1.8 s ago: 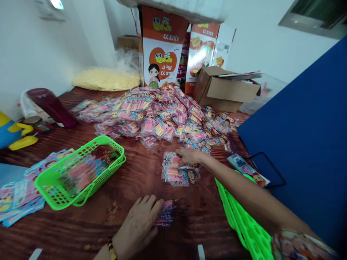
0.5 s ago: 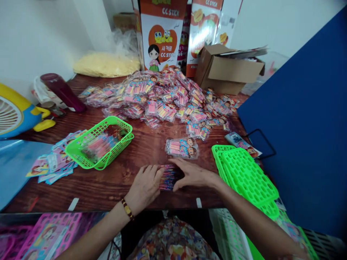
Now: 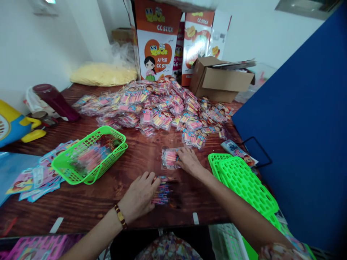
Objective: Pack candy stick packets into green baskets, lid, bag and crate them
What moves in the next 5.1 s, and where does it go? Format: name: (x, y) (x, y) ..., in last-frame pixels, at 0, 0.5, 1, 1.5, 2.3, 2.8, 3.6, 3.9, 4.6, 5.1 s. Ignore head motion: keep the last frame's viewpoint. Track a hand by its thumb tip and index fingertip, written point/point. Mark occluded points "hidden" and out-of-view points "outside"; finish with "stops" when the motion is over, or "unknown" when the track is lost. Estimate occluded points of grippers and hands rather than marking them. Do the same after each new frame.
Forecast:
green plastic basket: (91, 155) (91, 155) (91, 155) (91, 155) (91, 155) (91, 155) (91, 155) (91, 155) (91, 155) (98, 153)
stack of pink candy stick packets: (164, 191) (165, 191) (166, 191) (166, 190) (165, 191) (163, 192) (161, 186) (165, 183) (159, 190) (155, 184)
small bunch of pink candy stick packets: (175, 158) (180, 157) (178, 152) (180, 153) (165, 161) (163, 176) hidden hidden hidden hidden
pink candy stick packet: hidden hidden hidden hidden hidden hidden (202, 123) (179, 135) hidden hidden
left hand: (150, 200)/(159, 182) (150, 201)/(161, 181) (151, 201)/(161, 180) (150, 201)/(161, 180) (149, 198)/(161, 179) (155, 199)/(158, 184) (148, 189)/(157, 182) (153, 198)/(160, 182) (156, 197)/(155, 179) (94, 147)/(97, 142)
right hand: (176, 161)/(177, 156) (182, 156)/(183, 152) (182, 155)/(181, 151) (182, 155)/(181, 150) (170, 161)/(168, 152) (164, 177)/(159, 176) (201, 125)/(197, 122) (186, 134)/(185, 133) (162, 214)/(152, 174) (164, 194)/(154, 172)

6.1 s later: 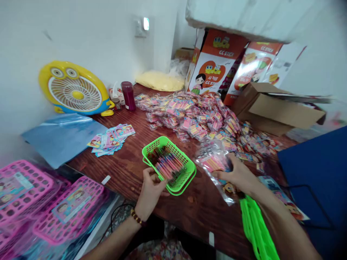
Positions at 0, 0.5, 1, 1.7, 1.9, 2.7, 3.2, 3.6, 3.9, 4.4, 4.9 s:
green plastic basket: (169, 165) (170, 165) (170, 165) (170, 164) (170, 162) (168, 155) (164, 137) stops
stack of pink candy stick packets: (218, 168) (169, 159) (174, 160) (176, 161) (179, 158) (169, 136) stops
stack of yellow and pink candy stick packets: hidden hidden hidden hidden hidden hidden hidden hidden (201, 155) (213, 160) (185, 167)
left hand: (169, 176)/(157, 171) (161, 183)/(154, 177) (164, 166)/(163, 160) (166, 168)/(163, 162) (164, 167)/(166, 162) (160, 172)/(158, 167) (157, 161)/(154, 152) (190, 161)/(195, 154) (195, 140)/(195, 134) (189, 149)/(187, 142) (183, 147)/(183, 148)
right hand: (212, 169)/(218, 156) (166, 169)/(174, 152) (172, 159)/(174, 148) (177, 169)/(177, 161) (180, 170)/(178, 165) (194, 132)/(198, 125) (187, 157)/(193, 149) (202, 153)/(198, 147) (204, 158)/(207, 153) (215, 165)/(214, 163) (188, 167)/(188, 161)

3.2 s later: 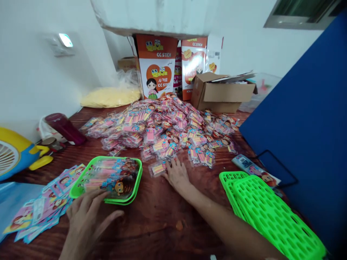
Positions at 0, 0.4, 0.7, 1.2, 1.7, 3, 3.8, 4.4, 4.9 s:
stack of yellow and pink candy stick packets: hidden hidden (177, 163) (189, 165) (162, 187) (179, 172) (179, 174) (169, 181) (167, 188)
left hand: (119, 208)/(112, 196) (162, 182)/(166, 171) (165, 151)/(163, 144) (163, 163)/(158, 156) (154, 165)/(155, 165) (168, 150)/(168, 144) (159, 174)/(159, 174) (149, 178)/(152, 173) (167, 196)/(153, 173)
right hand: (163, 174)/(166, 161) (176, 162)/(170, 157) (180, 166)/(182, 159) (192, 170)/(191, 168) (166, 187)/(165, 178) (186, 176)/(182, 171) (183, 181)/(182, 177) (173, 189)/(168, 176) (172, 191)/(170, 181)

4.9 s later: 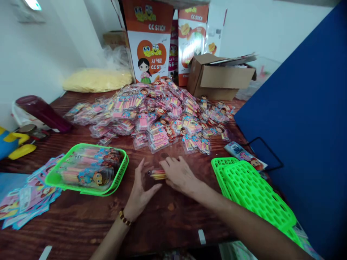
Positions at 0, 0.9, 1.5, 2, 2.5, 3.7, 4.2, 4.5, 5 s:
stack of yellow and pink candy stick packets: (159, 174) (170, 184) (170, 184) (169, 184) (170, 183) (169, 184) (169, 183) (168, 189) (165, 194)
small bunch of yellow candy stick packets: hidden hidden (203, 122) (208, 119) (210, 129) (199, 153) (207, 142) (211, 137) (161, 177)
left hand: (158, 182)/(145, 160) (158, 187)/(164, 180) (158, 189)/(162, 181) (156, 191)/(162, 182) (160, 189)/(163, 182) (157, 192)/(161, 182) (157, 191)/(162, 179) (159, 194)/(163, 186) (159, 203)/(162, 196)
right hand: (164, 177)/(162, 168) (190, 141)/(189, 140) (202, 124)/(204, 123) (206, 124)/(209, 123) (210, 135)/(210, 131) (207, 146)/(203, 146) unknown

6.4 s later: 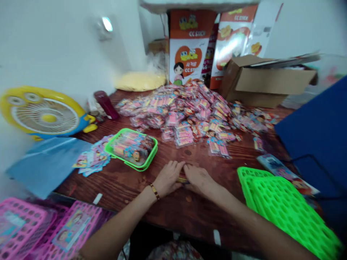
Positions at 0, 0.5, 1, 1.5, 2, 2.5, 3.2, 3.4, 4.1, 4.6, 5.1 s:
green plastic basket: (132, 149) (133, 148) (169, 166) (172, 172) (176, 169) stops
stack of yellow and pink candy stick packets: (183, 178) (181, 172) (213, 159) (175, 158) (176, 162) (180, 161) (178, 166) (178, 167) (179, 168) (177, 168) (176, 166)
left hand: (181, 182)/(186, 163) (109, 144)/(102, 137) (153, 211)/(153, 190) (174, 191)/(160, 172) (173, 179)/(164, 160) (177, 179)/(170, 160) (178, 177)/(172, 161) (178, 177)/(173, 159) (174, 177)/(173, 163) (175, 174)/(175, 163) (170, 173)/(173, 164)
right hand: (186, 186)/(182, 168) (186, 180)/(182, 170) (205, 161)/(208, 152) (171, 170)/(181, 151) (174, 158)/(177, 149) (184, 152)/(179, 145) (186, 163)/(180, 155) (186, 162)/(184, 154) (191, 155)/(185, 152) (184, 161)/(176, 154) (191, 166)/(185, 160)

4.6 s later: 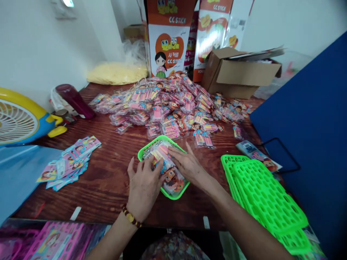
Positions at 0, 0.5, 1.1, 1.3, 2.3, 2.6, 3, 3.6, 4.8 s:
green plastic basket: (164, 168) (164, 168) (166, 167) (165, 165) (171, 178) (173, 182) (176, 186) stops
green perforated lid: (268, 195) (268, 195) (279, 211) (271, 207) (266, 184) (205, 188) (181, 177) (168, 164) (181, 171)
left hand: (164, 173)/(163, 161) (159, 173)/(161, 163) (172, 175)/(173, 153) (173, 174)/(172, 154) unknown
right hand: (173, 159)/(164, 152) (180, 163)/(173, 158) (243, 194)/(250, 179) (256, 205)/(253, 193) (320, 193)/(300, 178) (220, 163)/(210, 156) (187, 148)/(182, 151) (199, 178)/(193, 164) (218, 174)/(211, 166)

